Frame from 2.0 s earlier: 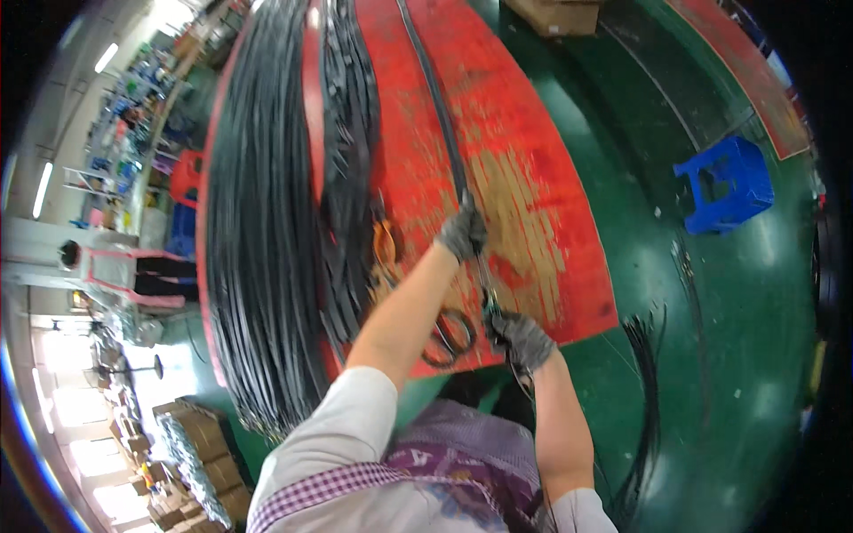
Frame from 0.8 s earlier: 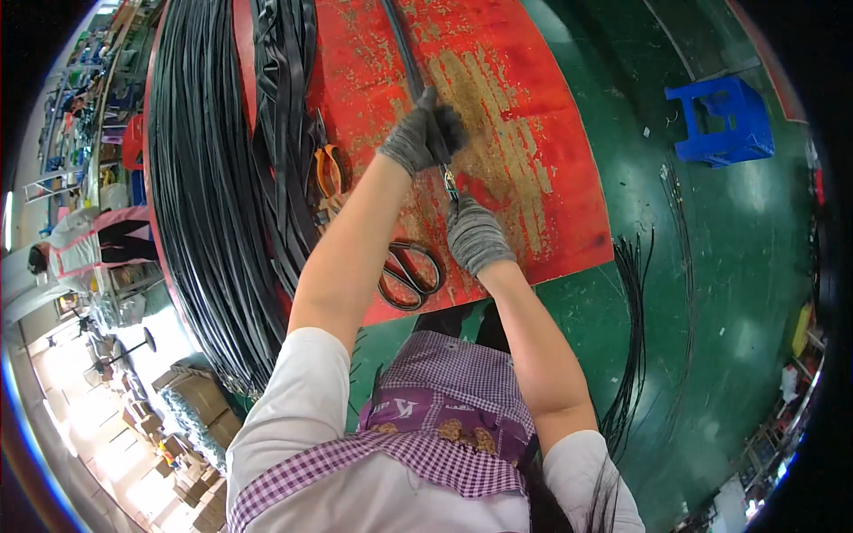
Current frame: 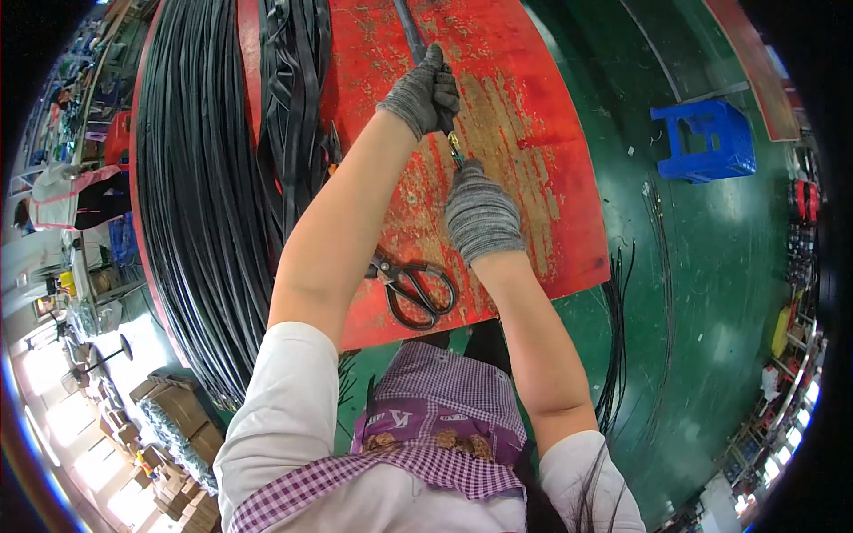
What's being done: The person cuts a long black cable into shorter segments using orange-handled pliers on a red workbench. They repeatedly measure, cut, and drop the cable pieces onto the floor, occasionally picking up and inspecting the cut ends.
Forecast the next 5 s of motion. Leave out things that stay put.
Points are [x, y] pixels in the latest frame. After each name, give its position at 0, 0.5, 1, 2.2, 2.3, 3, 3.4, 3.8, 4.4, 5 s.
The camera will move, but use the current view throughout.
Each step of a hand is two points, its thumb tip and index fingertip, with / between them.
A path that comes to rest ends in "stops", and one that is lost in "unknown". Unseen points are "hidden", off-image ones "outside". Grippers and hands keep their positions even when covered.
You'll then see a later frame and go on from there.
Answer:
long black sleeved cable: [417, 47] [412, 69] [428, 93] [430, 122] [433, 123] [437, 108] [451, 152] [458, 152] [453, 158] [512, 215]
orange-handled pliers: [335, 153] [335, 153] [335, 153] [335, 153] [335, 153] [352, 155] [543, 286] [492, 267] [483, 255] [525, 306]
left hand: [436, 47]/[441, 71] [423, 79]/[429, 106] [450, 121]/[452, 153] [443, 142]/[459, 156] [448, 150]/[465, 163] [474, 219]/[483, 210] [477, 228]/[479, 208] [476, 231]/[476, 202] [481, 241]/[477, 216] [505, 342]/[498, 319]
right hand: [464, 193]/[477, 173] [447, 197]/[442, 199] [471, 224]/[460, 234] [474, 262]/[474, 241] [472, 259]/[472, 239] [369, 178]/[380, 178] [553, 299]/[540, 259] [509, 278]/[483, 272] [488, 268]/[482, 267] [520, 316]/[522, 315]

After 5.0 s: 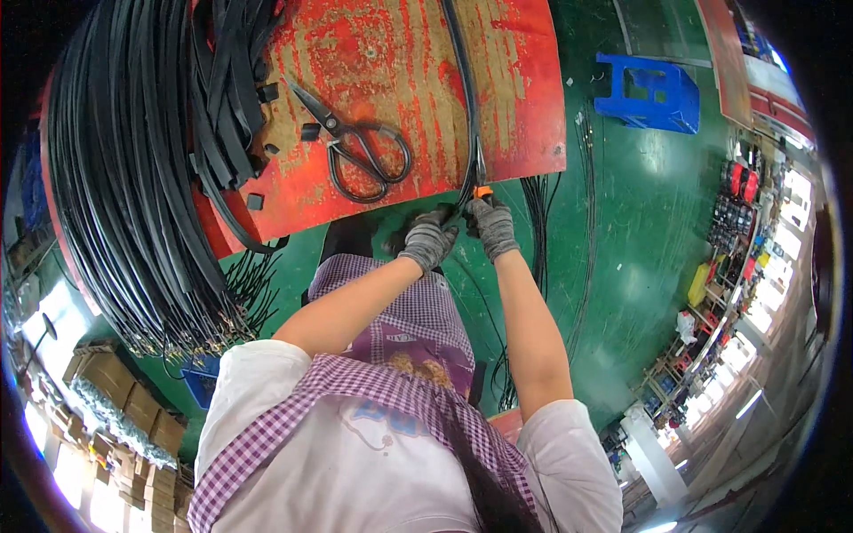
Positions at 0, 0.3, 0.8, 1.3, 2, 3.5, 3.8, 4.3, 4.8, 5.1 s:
long black sleeved cable: [471, 100] [475, 104] [469, 105] [435, 72] [437, 61] outside stops
orange-handled pliers: [481, 189] [483, 187] [481, 178] [471, 172] [434, 131] [464, 171] [462, 168] stops
left hand: [452, 232]/[443, 209] [445, 249]/[424, 219] [458, 245]/[447, 245] [434, 275]/[433, 273] [404, 262]/[404, 263] [437, 278]/[436, 278] [439, 275]/[438, 276] [449, 297]/[450, 298] [442, 297]/[443, 297] [440, 293]/[440, 293]
right hand: [471, 203]/[471, 203] [473, 197]/[473, 200] [472, 180]/[467, 197] [457, 185]/[452, 175] [428, 164]/[425, 159] [455, 187]/[454, 188] [451, 180]/[449, 179] [445, 173]/[446, 175] [448, 174]/[447, 185] [447, 172]/[440, 181]

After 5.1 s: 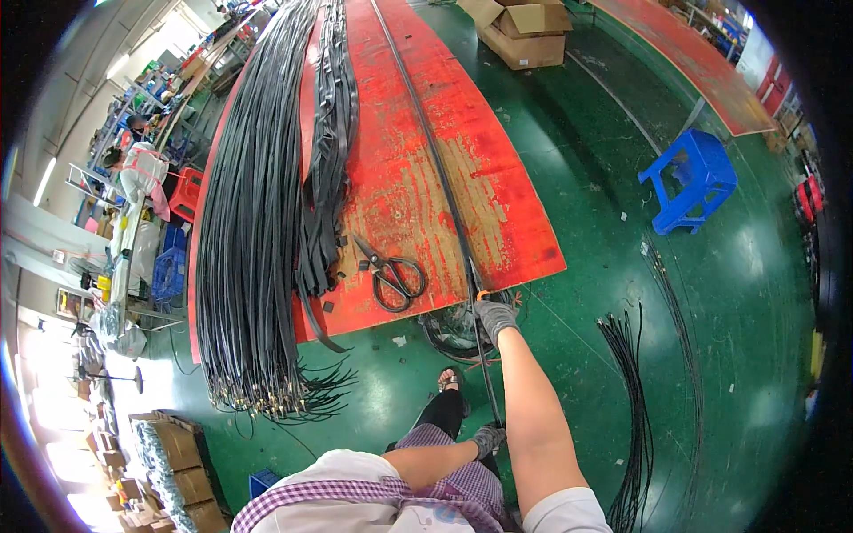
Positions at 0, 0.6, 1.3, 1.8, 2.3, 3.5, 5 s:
long black sleeved cable: [441, 168] [447, 166] [459, 205] [463, 207] [464, 205] [464, 204] [455, 211]
left hand: [506, 437]/[508, 438] [507, 442]/[509, 442] [503, 428]/[513, 428] [503, 444]/[499, 436] [502, 398]/[499, 397] [495, 409]/[493, 412] [464, 341]/[462, 336]

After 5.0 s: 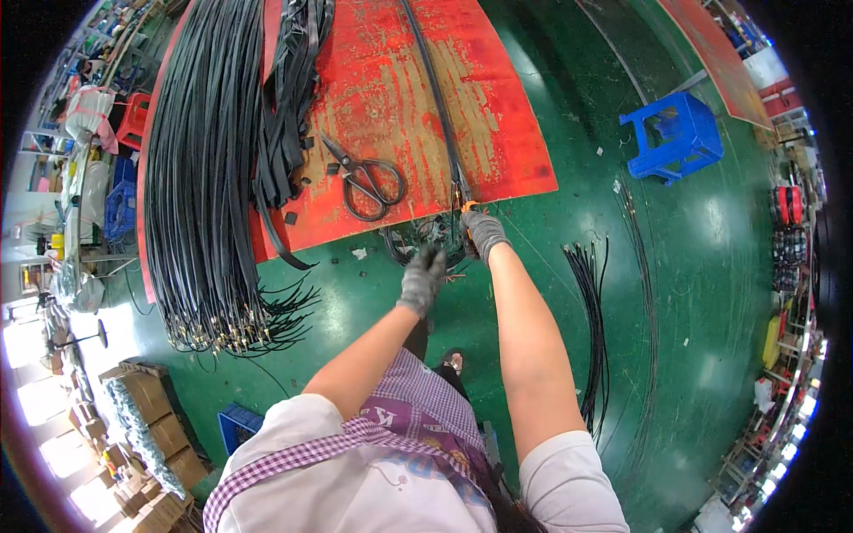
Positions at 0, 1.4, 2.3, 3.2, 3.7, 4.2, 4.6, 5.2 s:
long black sleeved cable: [441, 113] [432, 52] [421, 40] [423, 49] outside stops
orange-handled pliers: [468, 203] [466, 121] [466, 109] [463, 137] [460, 138] [457, 133] [465, 136] [465, 139]
left hand: [445, 255]/[442, 249] [457, 144]/[454, 147] [455, 109]/[454, 116] [444, 122]/[447, 124] [458, 121]/[452, 128] [446, 132]/[445, 131] [453, 120]/[442, 107] [458, 120]/[460, 124]
right hand: [462, 213]/[462, 224] [466, 131]/[462, 137] [463, 120]/[471, 131] [460, 150]/[466, 166] [455, 153]/[461, 159] [455, 149]/[461, 161] [464, 157]/[466, 162] [463, 159]/[461, 163]

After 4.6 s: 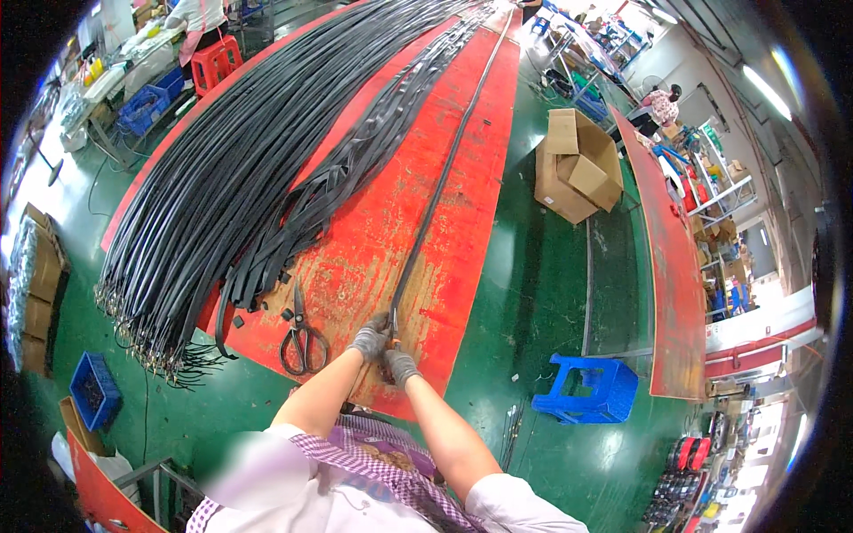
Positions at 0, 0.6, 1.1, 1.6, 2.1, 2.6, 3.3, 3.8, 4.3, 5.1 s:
long black sleeved cable: [436, 200] [432, 204] [437, 203] [428, 199] [430, 193] [417, 239] [426, 248] [436, 245] [441, 235] [428, 278]
orange-handled pliers: [395, 338] [393, 341] [397, 341] [389, 338] [389, 335] [390, 339] [400, 338] [396, 356] [363, 297] [355, 300]
large black scissors: [301, 328] [301, 328] [301, 328] [301, 328] [301, 328] [301, 328] [301, 328] [301, 328] [301, 328] [364, 390]
left hand: [390, 331]/[390, 314] [392, 336]/[393, 337] [393, 335]/[394, 336] [369, 346]/[376, 331] [374, 335]/[375, 325] [374, 335]/[369, 330] [389, 328]/[389, 338] [395, 331]/[396, 340] [372, 392]/[377, 390] [337, 431]/[339, 426]
right hand: [383, 353]/[383, 357] [382, 355]/[379, 356] [386, 351]/[380, 357] [378, 352]/[377, 353] [380, 342]/[374, 346] [383, 352]/[380, 357] [390, 355]/[387, 354] [400, 374]/[388, 364] [358, 313]/[374, 301] [356, 391]/[359, 395]

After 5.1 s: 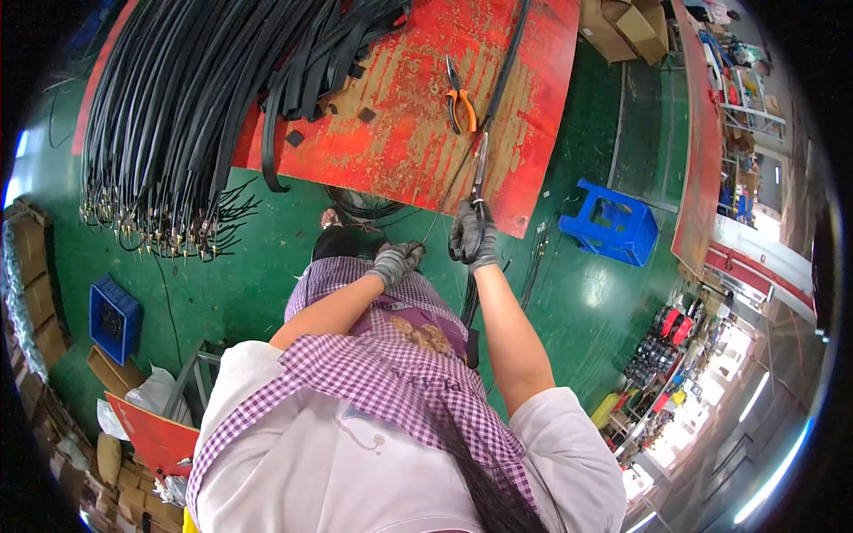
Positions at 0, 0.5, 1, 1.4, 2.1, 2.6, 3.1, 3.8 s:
long black sleeved cable: [503, 80] [494, 79] [500, 72] [509, 47] [503, 74] [503, 68] [503, 68] [509, 13]
large black scissors: [476, 200] [469, 197] [468, 193] [470, 188] [482, 279] [452, 262] [395, 110] [364, 113]
left hand: [418, 252]/[416, 245] [421, 263]/[423, 256] [438, 261]/[440, 256] [440, 255]/[444, 253] [427, 254]/[430, 252] [412, 261]/[412, 258] [396, 232]/[397, 223] [482, 90]/[480, 91]
right hand: [461, 202]/[461, 206] [459, 198]/[456, 205] [462, 193]/[456, 204] [460, 191]/[455, 202] [477, 286]/[479, 271] [447, 274]/[457, 259] [401, 163]/[408, 140] [447, 321]/[440, 319]

